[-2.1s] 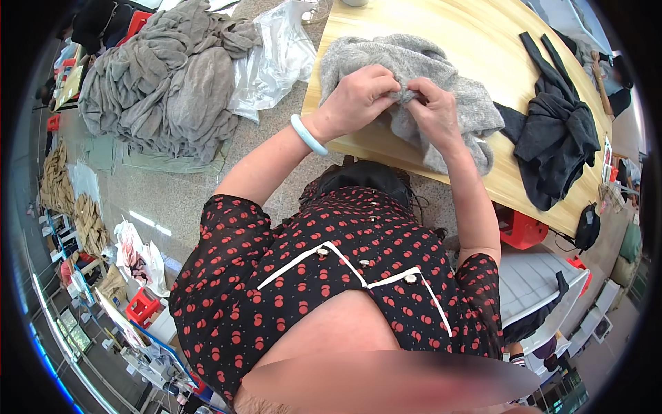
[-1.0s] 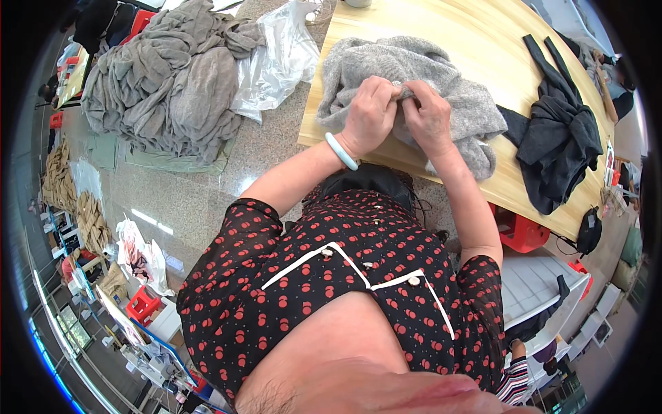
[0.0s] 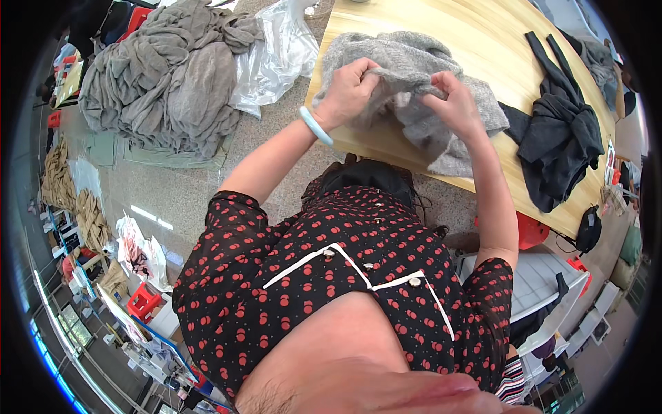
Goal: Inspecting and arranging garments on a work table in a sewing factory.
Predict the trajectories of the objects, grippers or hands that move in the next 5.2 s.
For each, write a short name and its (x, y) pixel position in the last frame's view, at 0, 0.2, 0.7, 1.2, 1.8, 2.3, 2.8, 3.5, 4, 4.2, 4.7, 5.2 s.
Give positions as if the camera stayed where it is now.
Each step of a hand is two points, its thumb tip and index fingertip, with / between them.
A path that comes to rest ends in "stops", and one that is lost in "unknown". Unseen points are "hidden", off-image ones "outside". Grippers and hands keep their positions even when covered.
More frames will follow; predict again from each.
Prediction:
fuzzy grey knit cardigan: (412, 81) (412, 78) (408, 84) (472, 76) (440, 91) (429, 83) (433, 78) (426, 72) (420, 74) (419, 72) stops
left hand: (375, 74)/(377, 71) (390, 92)/(391, 94) (383, 105)/(382, 110) (431, 81)/(431, 82) (393, 92)/(392, 95) (392, 90)/(399, 89) (400, 64)/(410, 63) (428, 72)/(430, 72) (406, 81)/(408, 76) (401, 90)/(402, 83) (391, 85)/(400, 79) (396, 92)/(398, 88)
right hand: (428, 93)/(430, 83) (435, 83)/(440, 67) (426, 96)/(425, 87) (439, 89)/(436, 85) (404, 101)/(405, 96) (451, 105)/(450, 93) (459, 102)/(456, 102) (449, 94)/(442, 78) (432, 91)/(425, 74) (421, 93)/(414, 78) (419, 89)/(409, 75) (414, 99)/(410, 91)

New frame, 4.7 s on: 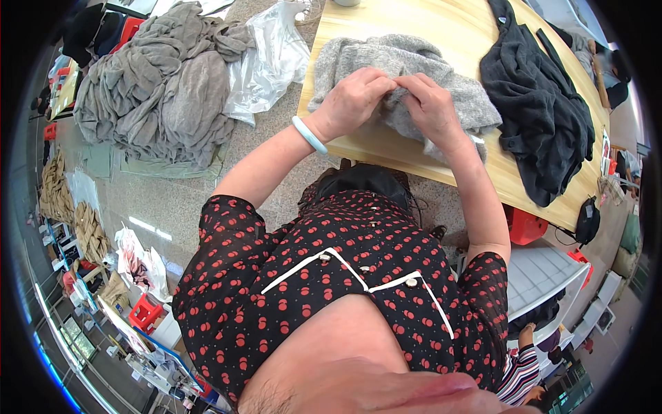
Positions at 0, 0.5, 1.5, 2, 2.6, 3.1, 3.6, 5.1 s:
fuzzy grey knit cardigan: (403, 72) (404, 77) (402, 79) (399, 78) (402, 89) (400, 95) (400, 96) (406, 90)
left hand: (381, 90)/(390, 84) (386, 97)/(388, 93) (378, 94)/(378, 91) (387, 93)/(392, 86) (360, 101)/(358, 101) (346, 132)/(347, 128) (369, 121)/(371, 120) (367, 104)/(372, 105)
right hand: (409, 93)/(399, 80) (404, 103)/(400, 95) (394, 97)/(396, 88) (410, 99)/(401, 85) (421, 110)/(418, 96) (440, 124)/(438, 114) (475, 104)/(471, 94) (427, 127)/(431, 115)

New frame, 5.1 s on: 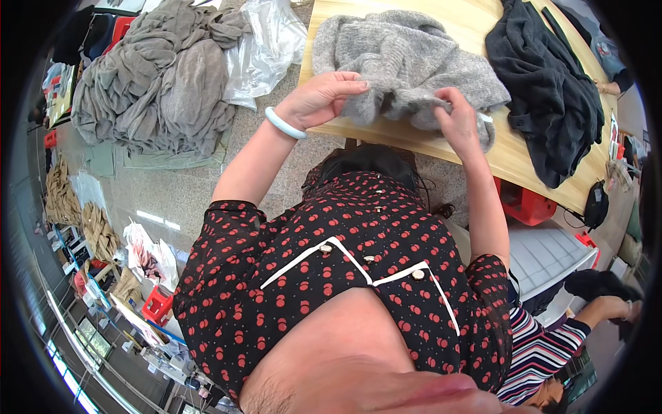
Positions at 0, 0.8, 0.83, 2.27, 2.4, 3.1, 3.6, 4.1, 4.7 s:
fuzzy grey knit cardigan: (408, 66) (403, 59) (404, 59) (402, 56) (403, 56) (401, 55) (395, 55) (395, 54) (396, 60)
left hand: (366, 83)/(371, 84) (388, 68)/(392, 63) (388, 67)/(393, 62) (371, 82)/(383, 74) (369, 84)/(382, 77) (383, 79)/(387, 74) (384, 71)/(391, 63) (380, 81)/(387, 81) (341, 111)/(342, 105)
right hand: (432, 106)/(436, 93) (427, 89)/(414, 68) (425, 89)/(412, 67) (402, 82)/(390, 69) (403, 83)/(391, 72) (399, 78)/(396, 67) (406, 84)/(401, 70) (413, 83)/(405, 71) (433, 102)/(430, 95)

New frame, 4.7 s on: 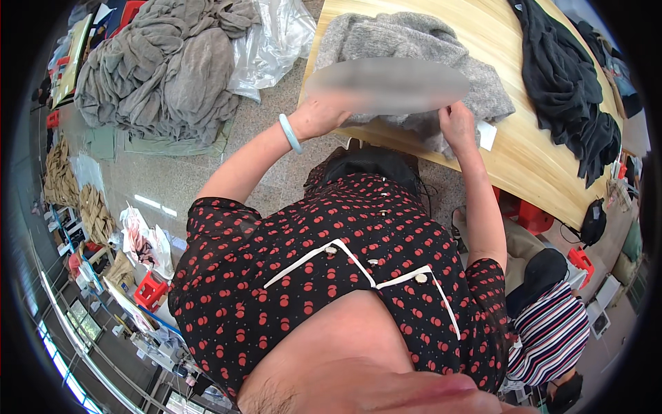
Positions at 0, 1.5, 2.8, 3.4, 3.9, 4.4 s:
fuzzy grey knit cardigan: (412, 62) (424, 63) (423, 67) (427, 68) (426, 63) (425, 58)
left hand: (352, 108)/(354, 103) (402, 84)/(400, 84) (380, 84)/(391, 82) (401, 65)/(406, 62) (413, 66)/(419, 63) (405, 81)/(406, 71)
right hand: (444, 107)/(442, 100) (433, 96)/(433, 79) (440, 104)/(443, 97) (447, 91)/(442, 73) (431, 86)/(426, 70) (423, 87)/(416, 70)

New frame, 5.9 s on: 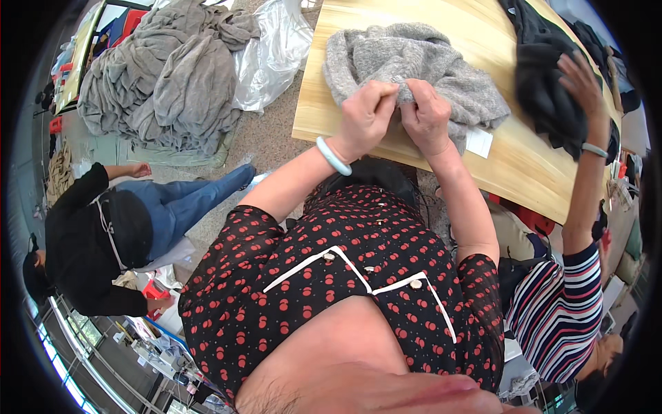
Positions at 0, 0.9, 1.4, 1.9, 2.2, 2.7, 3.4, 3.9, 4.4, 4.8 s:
fuzzy grey knit cardigan: (414, 70) (407, 77) (405, 91) (406, 96) (405, 85) (525, 110) (528, 94) hidden hidden hidden
black knit garment: (548, 91) (548, 91) (548, 91) (548, 91) (548, 91) (548, 91) (548, 91) (569, 74) (553, 82) (589, 72)
left hand: (391, 94)/(392, 88) (390, 110)/(391, 104) (316, 132)/(315, 123) (389, 93)/(374, 57) (406, 28)/(411, 20) (505, 170)/(526, 131) (351, 147)/(351, 151) (359, 146)/(359, 148) (372, 127)/(369, 130) (397, 51)/(405, 62)
right hand: (412, 98)/(406, 80) (424, 108)/(412, 95) (417, 102)/(421, 92) (403, 62)/(403, 66) (455, 87)/(478, 66) (553, 151)/(567, 130) unknown

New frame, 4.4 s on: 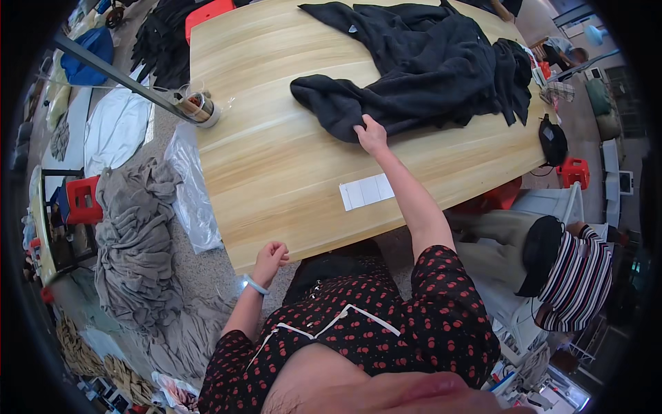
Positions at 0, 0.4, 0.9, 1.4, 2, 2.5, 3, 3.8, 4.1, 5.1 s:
black knit garment: (414, 95) (383, 102) (331, 129) (347, 135) (326, 131) (298, 223) (286, 249) (344, 242) (303, 177) (306, 200)
left hand: (284, 244)/(284, 246) (260, 189)/(272, 189) (276, 210)/(273, 193) (238, 223)/(256, 212) (297, 173)/(296, 175) (334, 253)/(340, 247) (275, 313)/(288, 297) (313, 193)/(309, 166) (226, 194)/(221, 187) (225, 240)/(223, 239)
right hand: (357, 124)/(364, 121) (322, 141)/(320, 128) (299, 186)/(297, 174) (419, 134)/(416, 137) (362, 156)/(363, 152) (326, 210)/(330, 193) (389, 174)/(388, 160) (466, 158)/(473, 135) (286, 228)/(275, 221) (233, 219)/(223, 186)

